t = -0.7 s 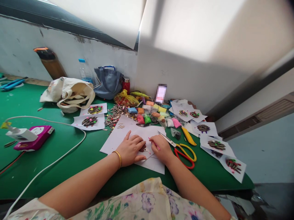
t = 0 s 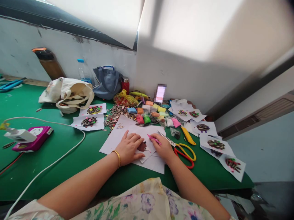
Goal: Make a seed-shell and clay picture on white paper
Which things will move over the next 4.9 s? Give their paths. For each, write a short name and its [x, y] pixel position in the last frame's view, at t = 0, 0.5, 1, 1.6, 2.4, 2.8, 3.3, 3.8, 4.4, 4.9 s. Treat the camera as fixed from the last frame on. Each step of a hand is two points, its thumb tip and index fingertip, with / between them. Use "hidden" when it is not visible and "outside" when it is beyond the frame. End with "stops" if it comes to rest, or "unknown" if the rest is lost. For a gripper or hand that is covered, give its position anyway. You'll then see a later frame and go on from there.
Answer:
pink clay sculpting tool: [154, 140] [152, 144] [150, 144] [152, 141] [149, 139] [147, 138] [148, 141] [147, 141] [148, 139] [150, 138]
small white card with brown clay hedgehog: [143, 147] [138, 145] stops
left hand: [145, 156]/[145, 140] [137, 148]/[140, 140] [140, 153]/[143, 142] [140, 153]/[144, 144] [137, 151]/[141, 136] [137, 151]/[141, 137] [138, 147]/[141, 137] [139, 148]/[142, 137] [140, 148]/[143, 140] [141, 150]/[144, 139]
right hand: [152, 139]/[149, 138] [150, 143]/[146, 142] [149, 143]/[145, 143] [152, 140]/[148, 140] [148, 141]/[144, 138] [147, 136]/[144, 137] [149, 141]/[145, 141] [148, 140]/[144, 140] [148, 139]/[144, 138] [148, 138]/[144, 135]

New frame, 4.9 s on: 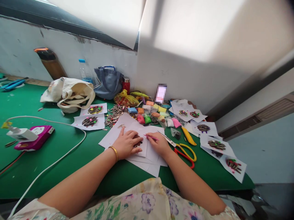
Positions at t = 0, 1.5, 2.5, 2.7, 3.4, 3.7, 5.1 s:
sunflower seed shell: hidden hidden [117, 116] [124, 119] [143, 136] [153, 131] [151, 133]
left hand: [142, 150]/[144, 139] [129, 129]/[130, 128] [117, 116]/[115, 118] [123, 120]/[124, 121] [143, 137]/[146, 136] [137, 131]/[138, 133] [140, 144]/[140, 144]
right hand: [149, 138]/[145, 135] [157, 137]/[149, 132] [156, 138]/[149, 133] [156, 139]/[149, 133] [145, 137]/[143, 136] [154, 132]/[152, 132] [153, 134]/[151, 134]

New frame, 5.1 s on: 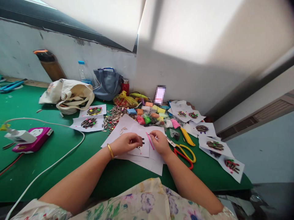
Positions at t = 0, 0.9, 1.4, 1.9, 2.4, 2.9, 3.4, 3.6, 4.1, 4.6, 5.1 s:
sunflower seed shell: [150, 134] [147, 138] [145, 140] [144, 140] [144, 140] [146, 138] [145, 143] [144, 143] [145, 144] [145, 143] [148, 139]
left hand: [139, 145]/[139, 146] [143, 150]/[144, 141] [143, 150]/[144, 141] [143, 150]/[145, 141] [143, 150]/[145, 141] [143, 150]/[145, 141] [142, 150]/[144, 145] stops
right hand: [152, 135]/[150, 135] [149, 138]/[146, 138] [147, 140]/[145, 140] [147, 140]/[145, 140] [147, 139]/[145, 140] [149, 139]/[147, 139] [148, 144]/[147, 144] [148, 144]/[147, 144] [148, 143]/[146, 144] [148, 143]/[146, 144] [151, 141]/[149, 140]

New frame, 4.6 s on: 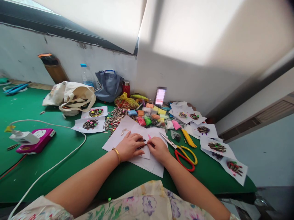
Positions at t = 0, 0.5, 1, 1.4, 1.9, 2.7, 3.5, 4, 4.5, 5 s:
pink clay sculpting tool: [150, 137] [150, 137] [150, 137] [153, 140] hidden hidden hidden hidden hidden [161, 142]
sunflower seed shell: [146, 144] [149, 141] [158, 136] hidden hidden hidden hidden hidden hidden hidden
left hand: [144, 153]/[146, 146] [144, 153]/[147, 145] [139, 149]/[141, 136] [136, 152]/[137, 137] [135, 151]/[139, 136] [125, 132]/[127, 134] [122, 128]/[126, 125] [131, 126]/[136, 123] [132, 130]/[135, 129] [134, 149]/[139, 136]
right hand: [149, 145]/[147, 145] [152, 142]/[150, 141] [161, 139]/[157, 137] [155, 141]/[150, 136] [158, 140]/[153, 136] [154, 142]/[150, 140] [154, 142]/[151, 140] [156, 143]/[152, 141] [153, 145]/[154, 145] [160, 141]/[162, 141]

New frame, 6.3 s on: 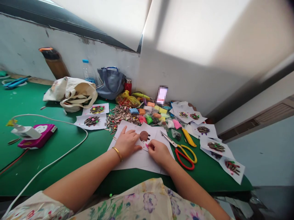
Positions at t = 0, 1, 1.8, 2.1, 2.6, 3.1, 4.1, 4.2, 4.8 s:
pink clay sculpting tool: [147, 146] [147, 144] [148, 143] [161, 136] hidden hidden hidden hidden hidden
left hand: [142, 147]/[140, 140] [141, 147]/[140, 140] [141, 147]/[140, 140] [141, 147]/[139, 141] [138, 144]/[141, 136] [137, 143]/[141, 135] [138, 153]/[145, 135] stops
right hand: [150, 147]/[149, 148] [148, 146]/[148, 146] [150, 145]/[149, 145] [162, 137]/[161, 137] [157, 141]/[154, 139] [154, 148]/[152, 143] [151, 148]/[154, 147] [151, 149]/[154, 148] [146, 128]/[150, 127]

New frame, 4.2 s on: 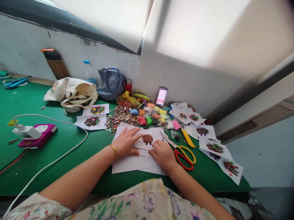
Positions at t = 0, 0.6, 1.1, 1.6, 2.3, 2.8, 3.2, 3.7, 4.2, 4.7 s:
small bag of red clay: [142, 120] [142, 120] [144, 119] [149, 131] [147, 134] [150, 135] [161, 127] [163, 127] [163, 127] [161, 127]
pinch of red clay: hidden hidden hidden hidden hidden [142, 132] [141, 131] [144, 134] [144, 136] [145, 137]
left hand: [138, 153]/[145, 135] [140, 153]/[144, 134] [141, 138]/[141, 130] [147, 132]/[145, 128] [143, 134]/[144, 134] [141, 132]/[140, 134] [141, 131]/[141, 132] [143, 133]/[142, 137] [146, 135]/[145, 140] [147, 137]/[145, 138]
right hand: [151, 150]/[154, 148] [146, 128]/[150, 127] [145, 122]/[147, 123] [148, 135]/[147, 128] [147, 137]/[145, 131] [148, 136]/[147, 131] [162, 129]/[162, 124] [149, 136]/[147, 130] [146, 137]/[144, 136] [161, 129]/[162, 125]

